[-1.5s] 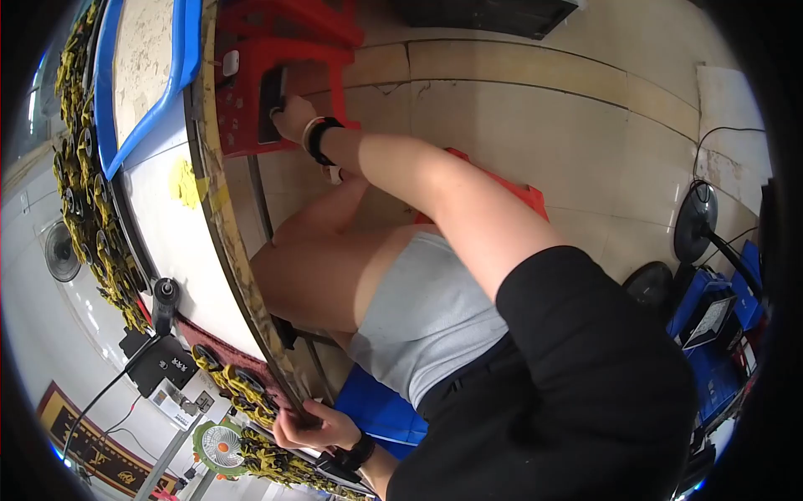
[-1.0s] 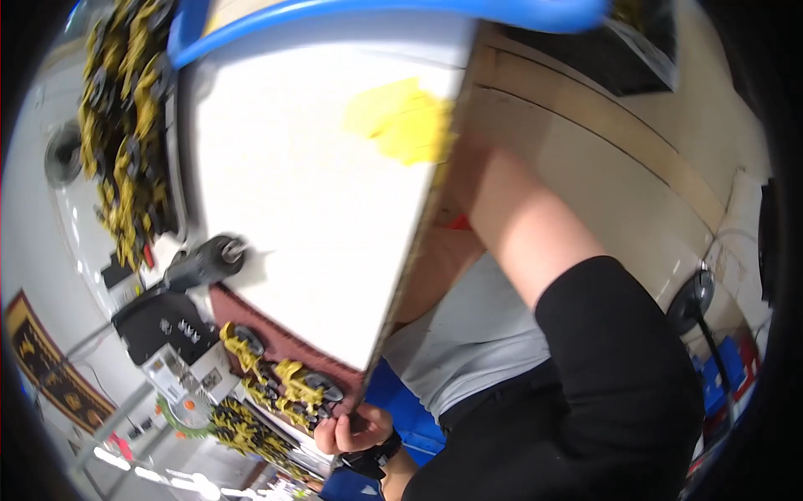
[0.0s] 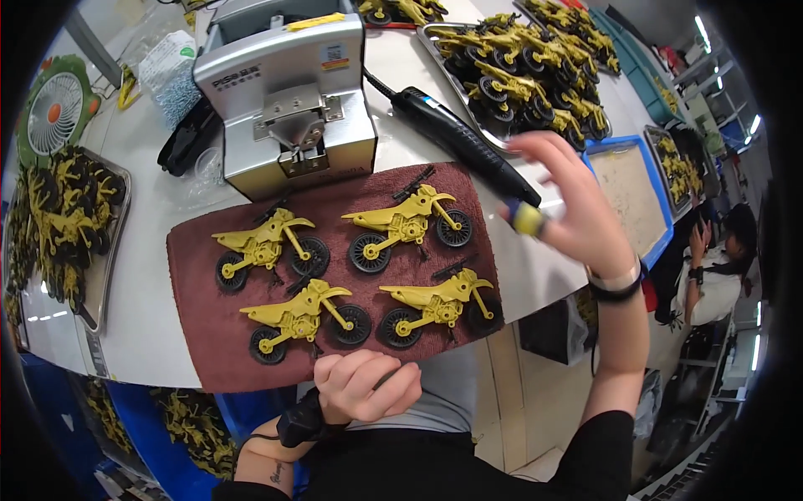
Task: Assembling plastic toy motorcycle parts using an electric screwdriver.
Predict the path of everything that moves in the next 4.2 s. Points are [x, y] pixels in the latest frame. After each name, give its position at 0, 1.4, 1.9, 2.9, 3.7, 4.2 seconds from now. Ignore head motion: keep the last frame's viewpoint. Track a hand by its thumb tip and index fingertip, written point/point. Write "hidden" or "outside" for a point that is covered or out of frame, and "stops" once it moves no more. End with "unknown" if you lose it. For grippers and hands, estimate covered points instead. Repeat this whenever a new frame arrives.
black electric screwdriver: [467, 144] [595, 148] [628, 143] outside outside outside
left hand: [407, 374]/[411, 371] [390, 249]/[387, 214] [394, 250]/[390, 213] [405, 252]/[400, 212] stops
right hand: [516, 207]/[520, 148] [605, 156]/[582, 85] [645, 138]/[615, 92] unknown

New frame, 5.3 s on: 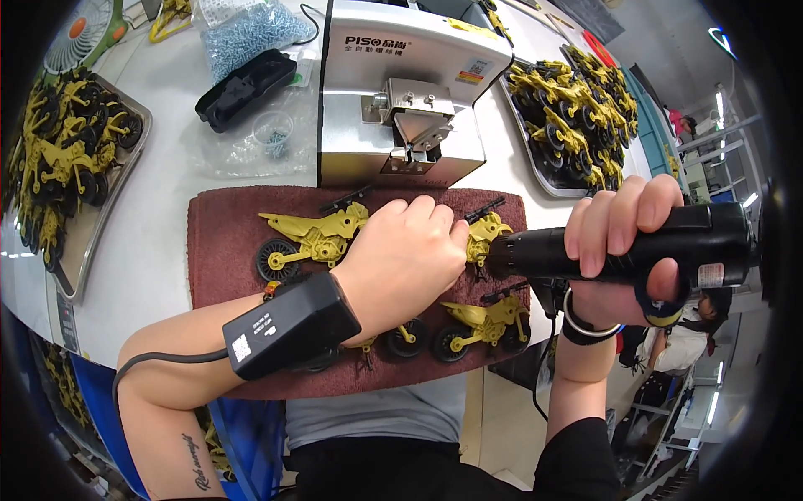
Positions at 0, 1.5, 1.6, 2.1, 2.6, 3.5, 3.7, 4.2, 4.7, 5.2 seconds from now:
black electric screwdriver: [624, 248] [613, 132] [642, 189] [625, 195] [646, 195] [583, 69] [650, 187] [648, 253] [634, 246] [644, 262]

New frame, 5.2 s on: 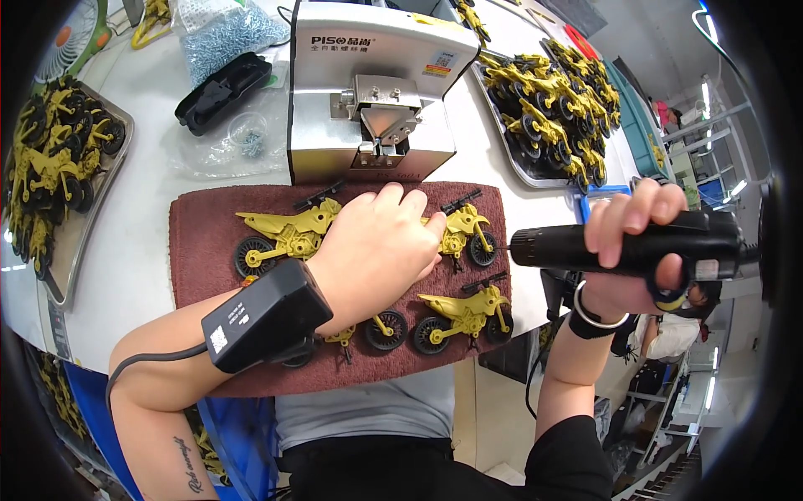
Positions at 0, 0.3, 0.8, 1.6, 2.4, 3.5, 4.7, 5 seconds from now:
black electric screwdriver: [627, 245] [658, 212] [569, 48] [606, 242] [563, 264] [575, 116] [603, 129] [562, 28]
left hand: [432, 259]/[436, 220] [453, 281]/[461, 221] [467, 359]/[505, 278] [469, 356]/[502, 282] [469, 339]/[497, 276] [471, 347]/[506, 271] stops
right hand: [683, 284]/[668, 210] [748, 240]/[733, 168] unknown

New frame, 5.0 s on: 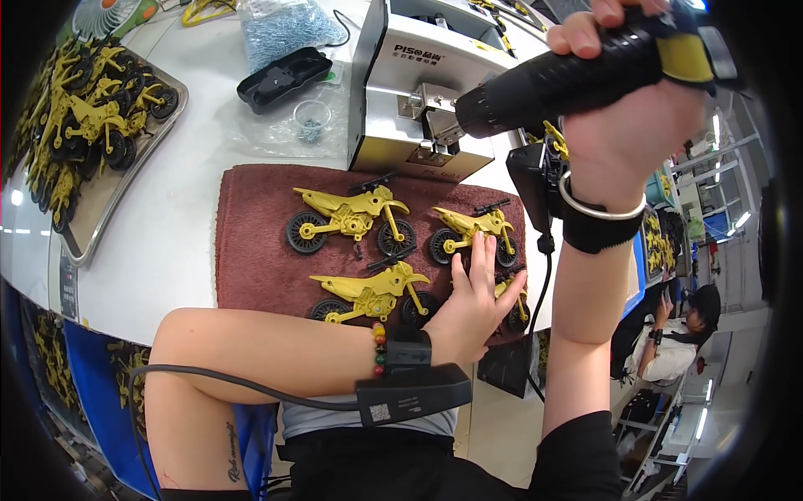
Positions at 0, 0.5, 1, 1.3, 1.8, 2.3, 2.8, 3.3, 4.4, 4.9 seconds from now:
black electric screwdriver: [590, 73] [612, 135] [641, 316] [639, 337] [635, 344] [630, 350] [625, 343] [614, 333] [601, 99] [548, 87]
left hand: [482, 341]/[520, 269] [494, 379]/[516, 341] [471, 373]/[471, 358] [491, 343]/[505, 296] [499, 344]/[492, 331] [509, 344]/[501, 331] [490, 327]/[499, 296] [475, 319]/[474, 301] [473, 312]/[476, 301] [473, 310]/[480, 295]

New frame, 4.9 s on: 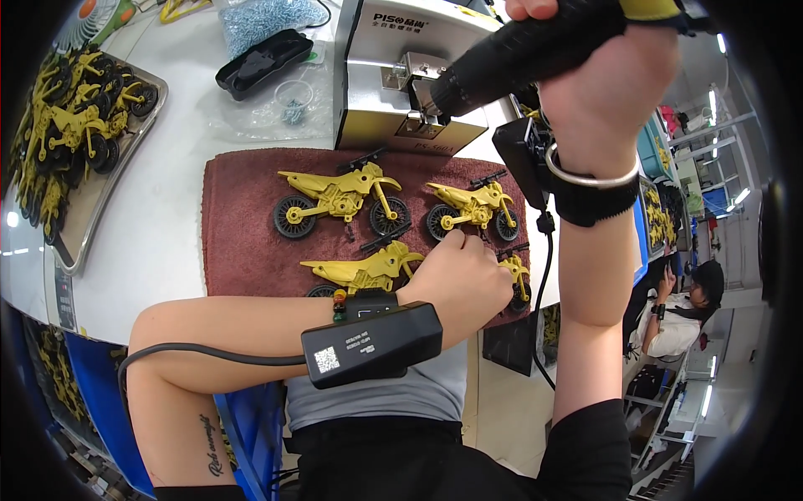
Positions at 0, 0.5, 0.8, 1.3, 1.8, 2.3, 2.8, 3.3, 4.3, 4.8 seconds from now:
black electric screwdriver: [540, 44] [650, 259] [640, 274] [630, 272] [578, 50] [566, 57] [655, 304] [640, 315] [630, 315] [674, 272]
left hand: [473, 289]/[480, 273] [476, 289]/[478, 277] [475, 291]/[477, 268] [475, 292]/[474, 274] [474, 290]/[483, 263] [472, 285]/[479, 265] [473, 291]/[475, 273] [473, 298]/[481, 265] [470, 296]/[482, 263] [486, 312]/[495, 268]

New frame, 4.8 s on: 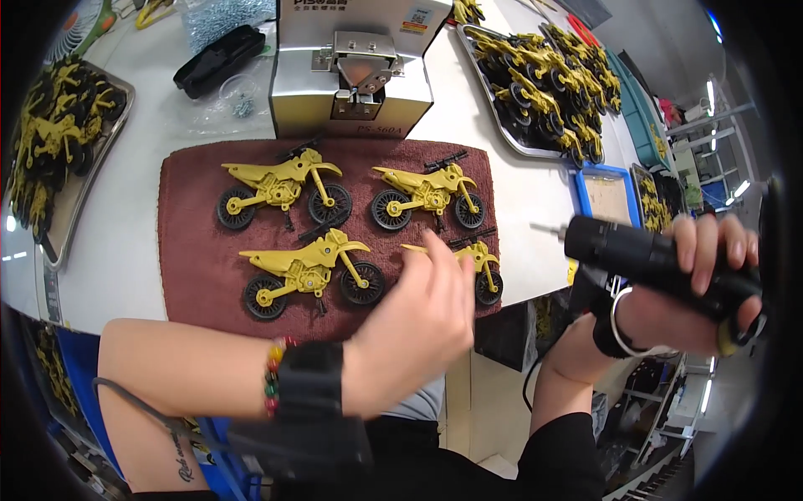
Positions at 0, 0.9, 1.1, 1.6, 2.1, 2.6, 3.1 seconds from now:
black electric screwdriver: [665, 267] [445, 1] [432, 8] [413, 18] [515, 9] [424, 10] [588, 269]
left hand: [444, 310]/[453, 261] [482, 307]/[504, 264] [475, 301]/[483, 263] [472, 300]/[484, 262] unknown

